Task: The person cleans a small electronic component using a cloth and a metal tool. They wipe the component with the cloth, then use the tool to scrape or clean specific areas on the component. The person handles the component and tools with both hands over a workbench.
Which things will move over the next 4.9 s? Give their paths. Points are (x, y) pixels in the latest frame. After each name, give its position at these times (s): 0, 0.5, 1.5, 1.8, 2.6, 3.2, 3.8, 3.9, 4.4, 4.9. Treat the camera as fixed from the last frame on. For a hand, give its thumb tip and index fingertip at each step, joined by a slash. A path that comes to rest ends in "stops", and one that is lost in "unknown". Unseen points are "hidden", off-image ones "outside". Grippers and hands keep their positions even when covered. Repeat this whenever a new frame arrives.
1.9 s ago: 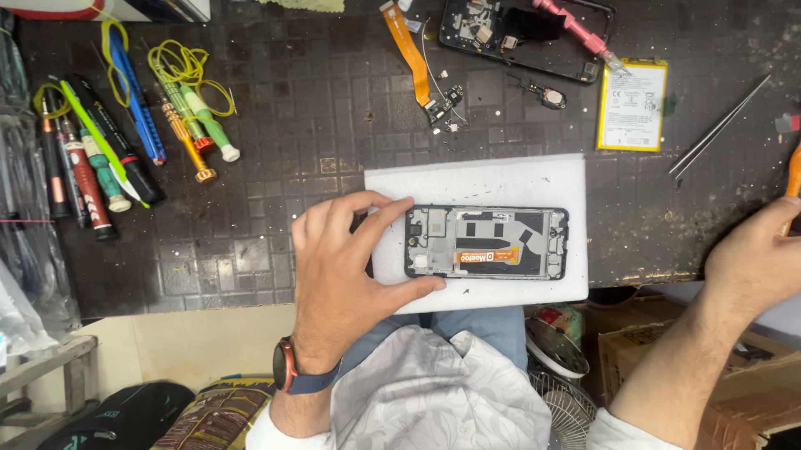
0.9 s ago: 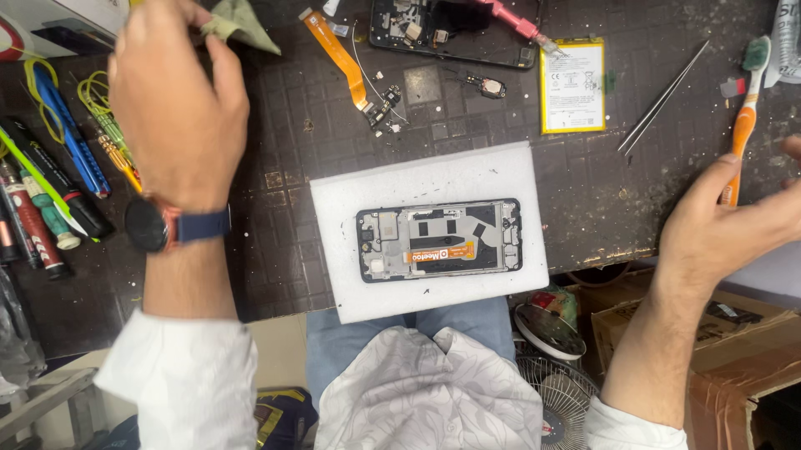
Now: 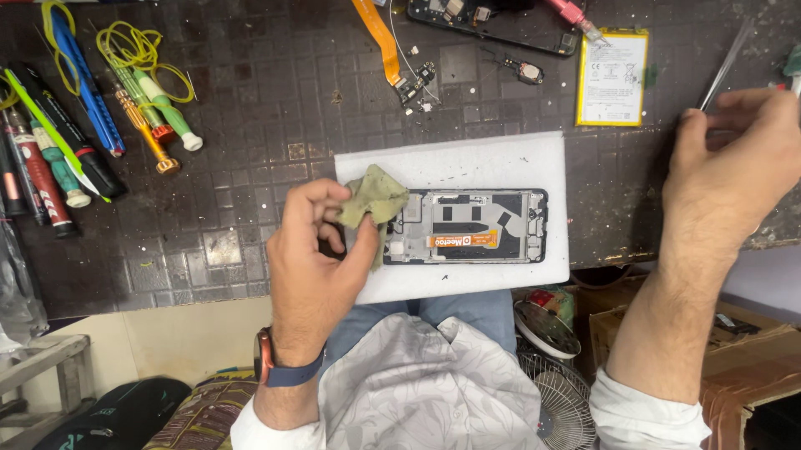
green cleaning cloth: (373, 200) (243, 213) (377, 239) (370, 242) stops
metal tweezers: (725, 70) (704, 93) (580, 236) (498, 229) (436, 229) (431, 253) (424, 258) (422, 271) (439, 244) (426, 258)
left hand: (366, 219)/(339, 189) (244, 221)/(217, 185) (374, 243)/(368, 227) (374, 242)/(365, 224) (377, 230)/(367, 217) (379, 230)/(370, 217) (380, 229)/(370, 217) (382, 229)/(372, 220) stops
right hand: (696, 132)/(721, 115) (694, 146)/(715, 142) (547, 230)/(530, 235) (441, 236)/(437, 230) (400, 236)/(399, 224) (406, 249)/(395, 239) (413, 246)/(393, 237) (407, 247)/(393, 238) (402, 237)/(405, 227) (406, 243)/(397, 236)

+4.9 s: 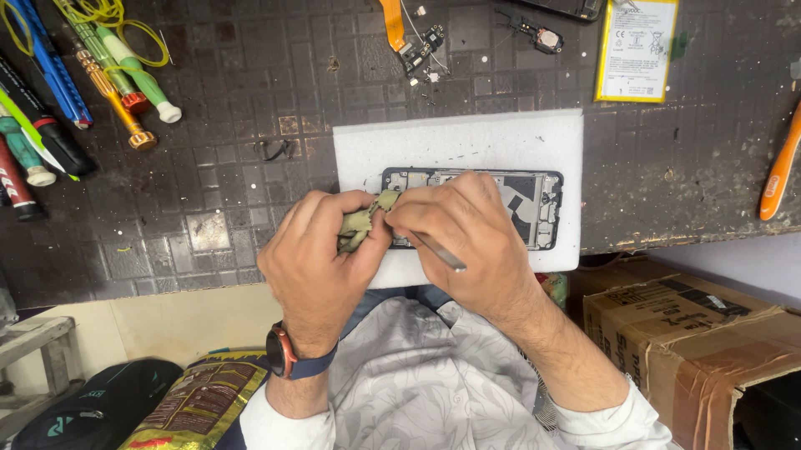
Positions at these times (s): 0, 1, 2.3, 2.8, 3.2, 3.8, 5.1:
metal tweezers: (428, 243) (432, 222) (427, 217) (479, 198) (466, 211) (443, 220) (428, 222)
left hand: (380, 210)/(364, 206) (411, 259)/(381, 166) (404, 255)/(382, 174) (380, 225)/(365, 191) (373, 219)/(359, 203) stops
right hand: (406, 226)/(398, 219) (399, 221)/(395, 212) (404, 220)/(397, 216) (418, 206)/(422, 202) (411, 215)/(413, 215) (404, 220)/(403, 219) (394, 219)/(391, 217)

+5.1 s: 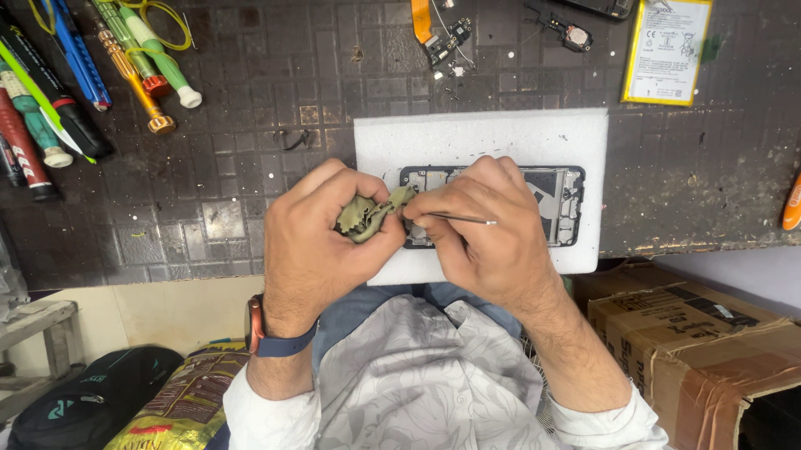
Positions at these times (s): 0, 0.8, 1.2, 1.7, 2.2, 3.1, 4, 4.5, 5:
metal tweezers: (448, 216) (487, 205) (450, 212) (431, 251) (425, 256) (449, 231) (417, 248) (430, 242) (652, 235)
left hand: (393, 215)/(378, 199) (390, 211)/(369, 196) (391, 210)/(373, 196) (393, 211)/(373, 197) (393, 211)/(370, 198) (385, 213)/(369, 203) (393, 215)/(368, 205) (394, 213)/(369, 203) (377, 205)/(359, 197)
right hand: (413, 212)/(412, 210) (429, 207)/(436, 206) (417, 210)/(416, 205) (417, 226)/(408, 220) (406, 233)/(405, 224) (413, 222)/(412, 221) (408, 226)/(404, 219) (413, 224)/(405, 218) (528, 203)/(526, 215)

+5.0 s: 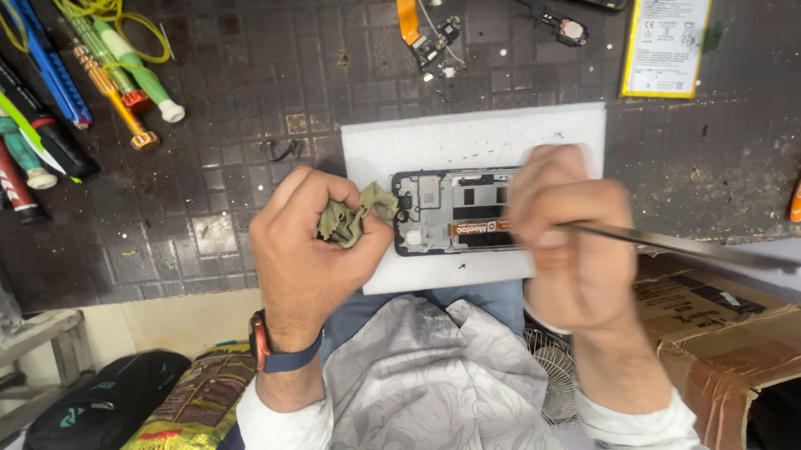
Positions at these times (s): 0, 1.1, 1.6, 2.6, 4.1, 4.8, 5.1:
green cleaning cloth: (354, 215) (343, 211) (339, 213) (375, 225) (375, 242) stops
metal tweezers: (651, 240) hidden hidden (506, 197) (469, 226) (466, 235) (459, 251)
phone display frame: (484, 210) (728, 146) (705, 162) (473, 217) (481, 215) stops
left hand: (369, 210)/(349, 203) (358, 203)/(337, 196) (353, 205)/(335, 198) (388, 233)/(376, 221) (382, 257)/(376, 252) stops
right hand: (521, 209)/(519, 220) (767, 200)/(600, 199) outside/(592, 206) (521, 198)/(540, 168) (409, 241)/(424, 227) (411, 244)/(429, 232) (405, 248)/(419, 238)

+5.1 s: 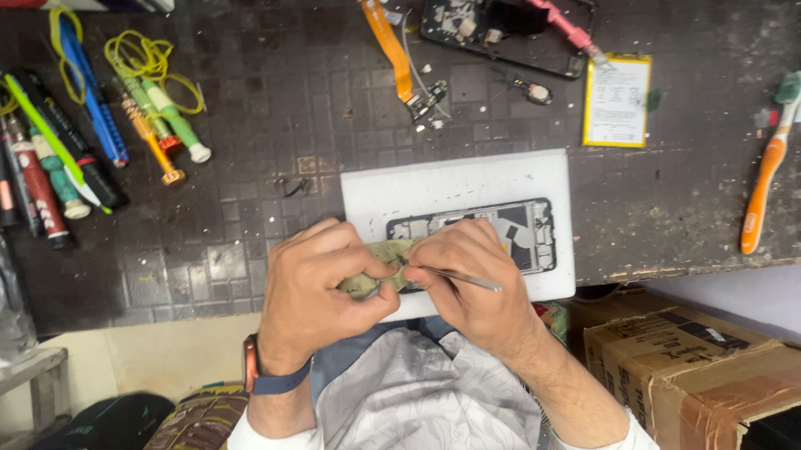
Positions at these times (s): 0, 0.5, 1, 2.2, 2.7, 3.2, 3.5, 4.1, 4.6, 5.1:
green cleaning cloth: (377, 266) (379, 265) (377, 268) (168, 143) stops
metal tweezers: (453, 275) (454, 281) (450, 295) (739, 146) (717, 142) (708, 140) (699, 137) (633, 103) (563, 67) (636, 46)
orange flex cable: (392, 48) (392, 48) (392, 48) (392, 48) (392, 48) (393, 46) (392, 35) (492, 110) (575, 71) (640, 53)
small black circuit board: (428, 101) (428, 101) (428, 101) (428, 101) (428, 101) (428, 101) (428, 80) (501, 163) (499, 133) (528, 91)
left hand: (387, 282)/(379, 272) (388, 280)/(378, 272) (389, 279)/(379, 273) (283, 211)/(155, 213) (397, 52)/outside (378, 16)/(369, 32) outside/(367, 15) (474, 90)/(472, 81) (493, 94)/(487, 56) (510, 112)/(512, 92)
right hand: (405, 274)/(418, 264) (404, 277)/(412, 267) (403, 278)/(412, 270) (718, 176)/(692, 165) (708, 165)/(675, 158) (698, 168)/(670, 159) (688, 169)/(658, 163) (562, 178)/(569, 119) (523, 91)/(525, 93) (596, 63)/(577, 73)

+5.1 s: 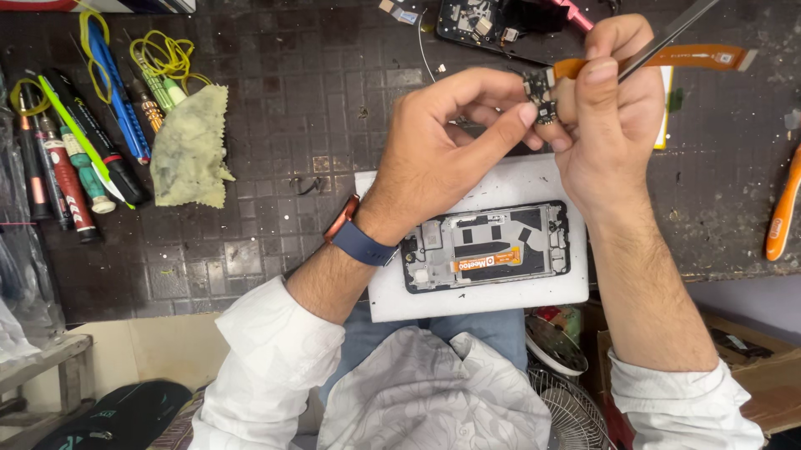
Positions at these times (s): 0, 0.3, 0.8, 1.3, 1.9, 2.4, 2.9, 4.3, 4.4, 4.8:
metal tweezers: (651, 50) (633, 63) (614, 70) (623, 72) (538, 64) (568, 54) hidden (652, 133) (656, 128) (665, 128)
orange flex cable: (653, 58) (636, 65) (622, 78) (638, 71) (562, 42) (514, 93) stops
small black circuit board: (541, 96) (527, 99) (522, 112) (498, 107) (469, 79) (477, 85) (518, 82) (455, 150) (484, 152) hidden
left hand: (521, 117)/(523, 97) (514, 105)/(519, 93) (516, 106)/(505, 115) (494, 89)/(474, 113) (466, 70)/(460, 81) (469, 75)/(456, 66) (480, 90)/(477, 75) (503, 146)/(503, 148) (492, 123)/(507, 130) (510, 117)/(516, 156)
right hand: (608, 67)/(591, 77) (558, 91)/(555, 75) (535, 99)/(541, 96) (574, 70)/(566, 71) (561, 86)/(569, 54) (572, 71)/(556, 46) (623, 59)/(619, 52) (591, 93)/(625, 87) (594, 91)/(628, 85) (599, 87)/(635, 81)

